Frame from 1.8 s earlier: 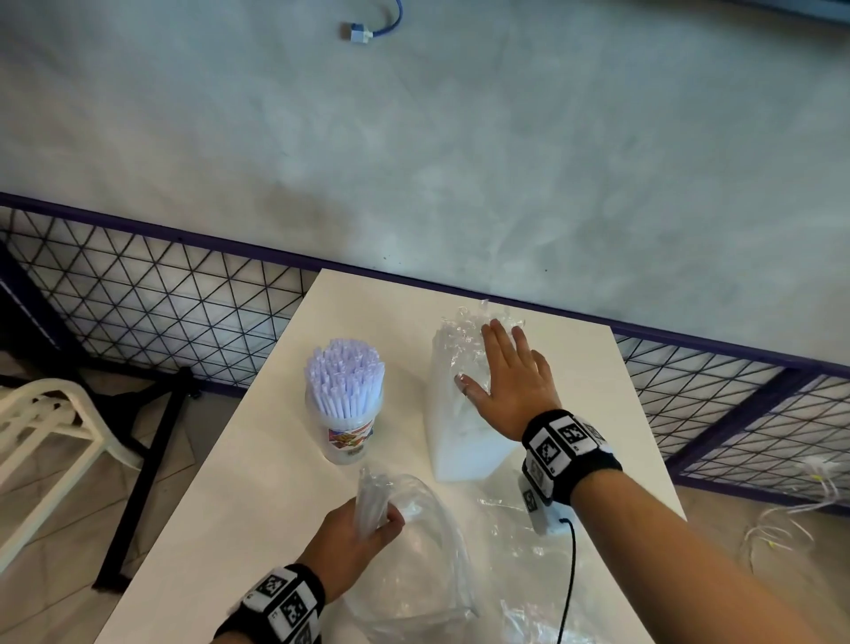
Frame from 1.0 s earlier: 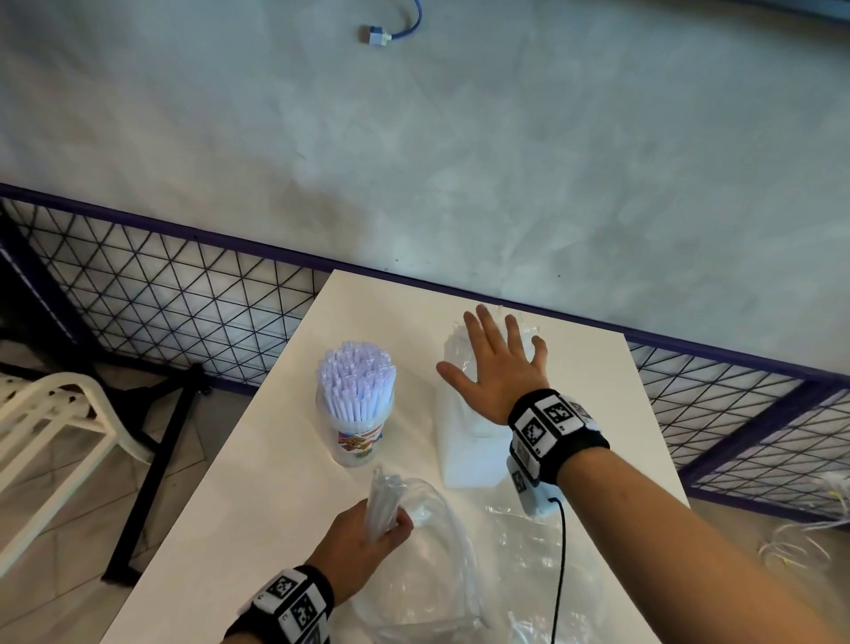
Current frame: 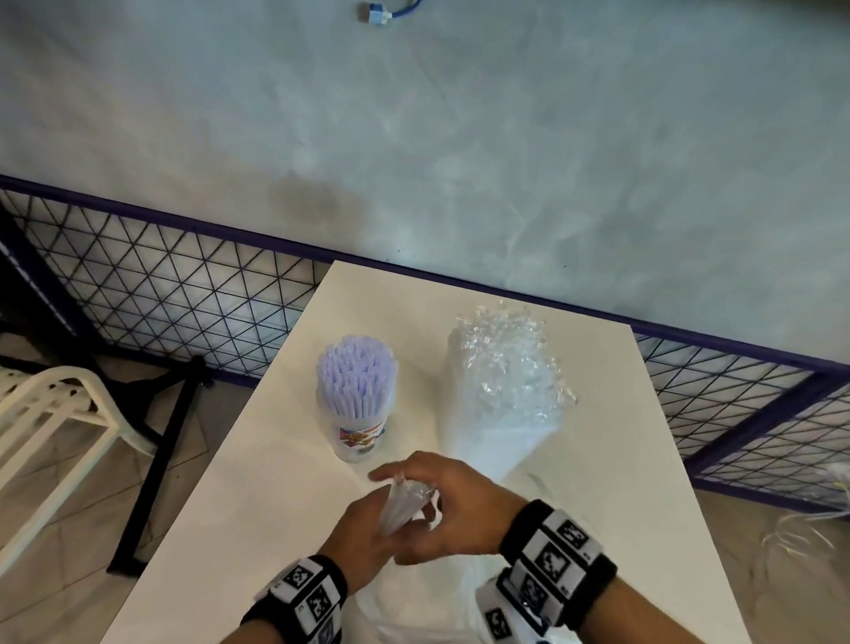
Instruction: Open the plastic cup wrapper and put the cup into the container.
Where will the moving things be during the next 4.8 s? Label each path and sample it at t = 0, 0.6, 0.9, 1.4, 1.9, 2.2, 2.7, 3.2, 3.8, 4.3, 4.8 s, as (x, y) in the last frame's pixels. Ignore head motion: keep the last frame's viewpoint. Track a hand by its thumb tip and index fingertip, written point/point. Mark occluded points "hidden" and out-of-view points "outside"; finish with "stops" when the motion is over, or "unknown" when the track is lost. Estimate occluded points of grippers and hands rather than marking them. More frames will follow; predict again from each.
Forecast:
bundle of clear wrapped straws: (402, 509) (415, 480) (430, 482) (538, 343) (540, 342) (528, 348) (502, 388) hidden hidden hidden hidden
clear plastic bag with white label: (418, 591) (413, 570) (425, 561) (436, 550) (433, 553) (431, 553) (415, 519) stops
left hand: (430, 526)/(431, 507) (395, 643)/(384, 499) (414, 590)/(396, 488) (396, 598)/(403, 517) (400, 602)/(399, 524) (405, 619)/(400, 519) (399, 602)/(405, 492) unknown
right hand: (397, 553)/(371, 485) (390, 493)/(402, 493) (418, 467)/(435, 479) (514, 330)/(524, 334) (521, 327)/(527, 333) (502, 343)/(515, 350) (477, 426)/(481, 366) unknown

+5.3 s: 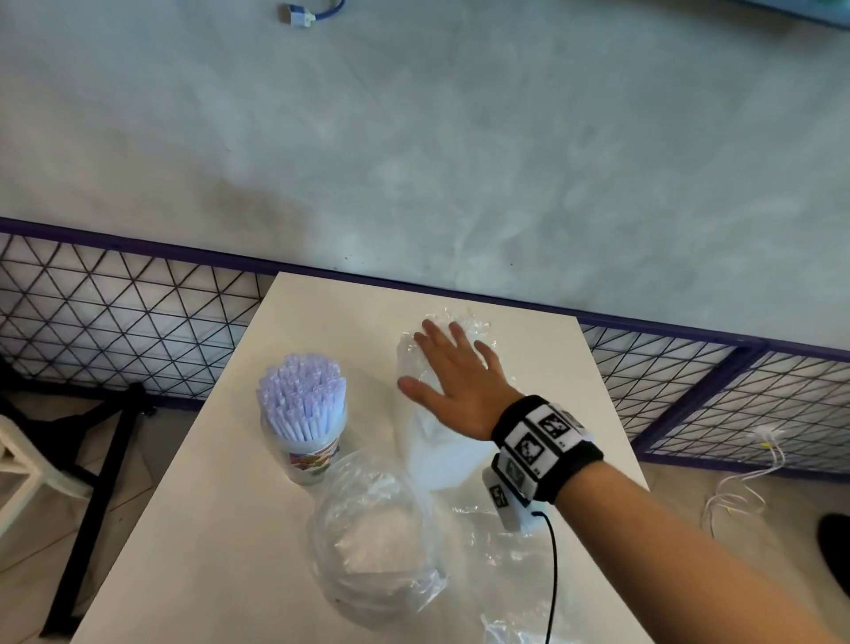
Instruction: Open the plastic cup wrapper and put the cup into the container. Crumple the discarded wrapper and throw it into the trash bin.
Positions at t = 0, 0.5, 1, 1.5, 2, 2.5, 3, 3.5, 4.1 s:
clear plastic bag with white label: (376, 538) (376, 538) (376, 538) (376, 538) (386, 550) (402, 571) (360, 509) (361, 485) (465, 456)

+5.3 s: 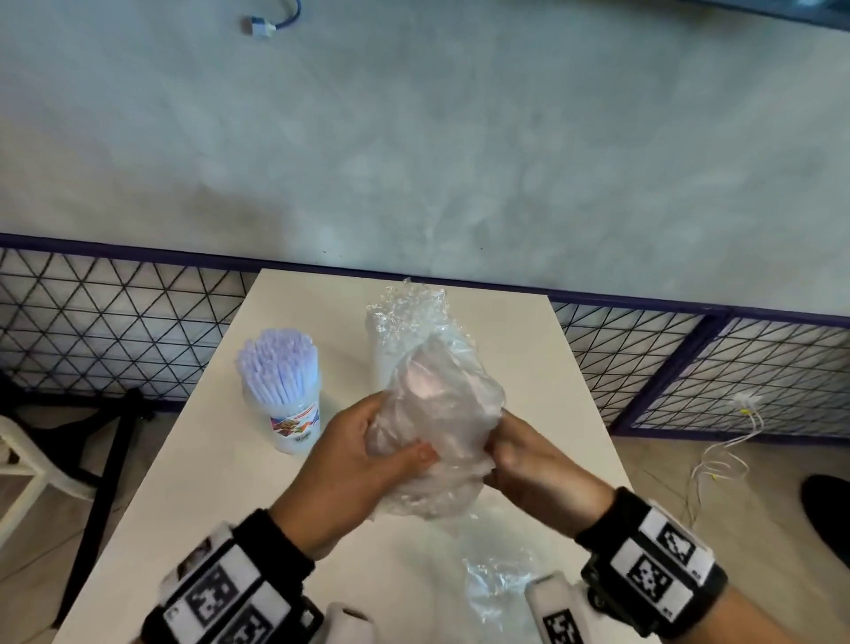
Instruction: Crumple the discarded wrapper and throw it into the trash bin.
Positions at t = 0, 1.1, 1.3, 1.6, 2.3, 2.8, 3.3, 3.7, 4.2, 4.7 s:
clear plastic bag with white label: (436, 425) (420, 494) (411, 519) (423, 519) (467, 511) (454, 495) (458, 474) (464, 479) (475, 469) (501, 485)
clear plastic wrapper: (491, 564) (491, 564) (491, 564) (499, 541) (512, 550) (493, 492) (501, 502) (491, 490) (488, 476) (496, 486)
left hand: (436, 451)/(433, 409) (403, 516)/(440, 512) (417, 530)/(421, 533) (462, 536)/(433, 537) (473, 515)/(494, 506) (470, 503)/(491, 481) (455, 474)/(475, 462) (474, 478)/(498, 460) (459, 466)/(500, 444) (476, 433)/(501, 454)
right hand: (475, 447)/(432, 408) (517, 502)/(513, 461) (534, 538)/(569, 518) (538, 546)/(542, 536) (560, 530)/(553, 516) (575, 455)/(542, 417) (560, 481)/(543, 436) (532, 473)/(524, 401) (509, 478)/(520, 427) (527, 462)/(524, 455)

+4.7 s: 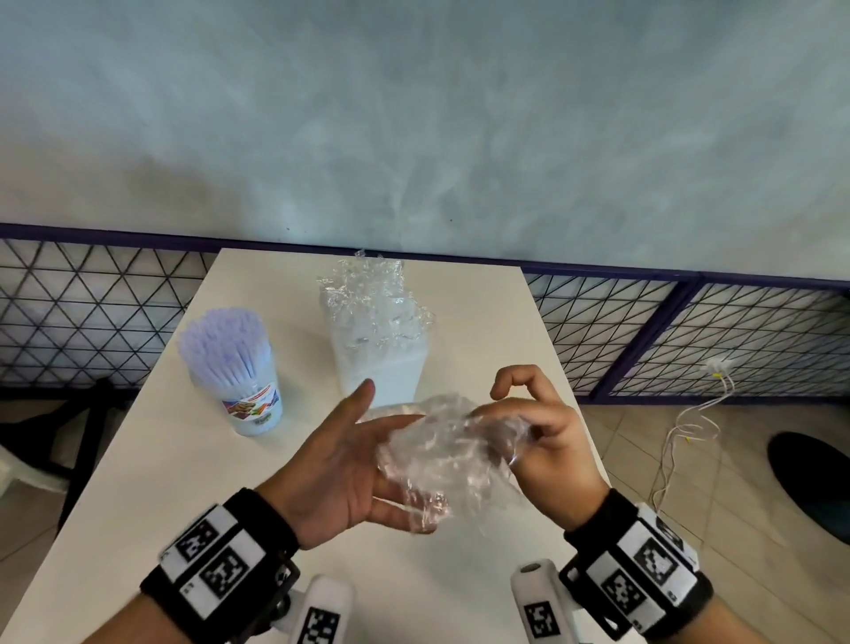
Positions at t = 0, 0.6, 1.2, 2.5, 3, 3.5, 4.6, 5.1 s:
clear plastic bag with white label: (441, 458) (418, 411) (417, 429) (558, 480) hidden hidden hidden hidden
clear plastic wrapper: (452, 458) (429, 418) (426, 436) (565, 482) hidden hidden hidden hidden
left hand: (408, 405)/(446, 426) (421, 439)/(421, 386) (403, 467)/(402, 386) (562, 432)/(547, 433) unknown
right hand: (470, 433)/(465, 427) (437, 459)/(444, 415) (449, 470)/(423, 418) (582, 474)/(566, 462) unknown

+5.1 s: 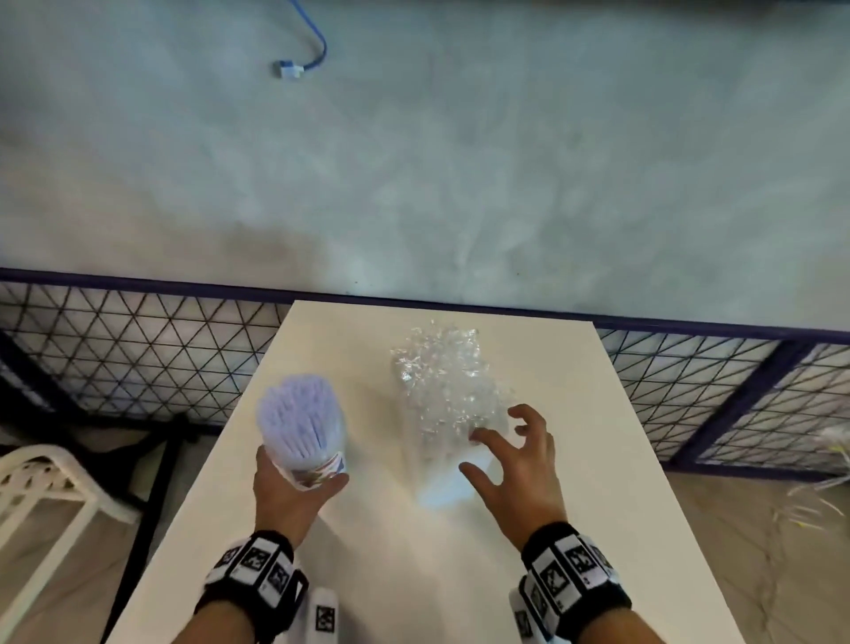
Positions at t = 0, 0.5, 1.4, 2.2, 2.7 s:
cup of purple straws: (304, 430) (352, 428) (431, 323) stops
translucent container of clear straws: (449, 414) (545, 437) (510, 312) stops
left hand: (350, 482)/(292, 446) (375, 465)/(332, 422) (448, 342)/(417, 317) (444, 350)/(419, 318) (444, 340)/(420, 318)
right hand: (464, 470)/(469, 446) (554, 495)/(561, 483) (518, 331)/(522, 328) (515, 331)/(512, 320) (523, 322)/(514, 317)

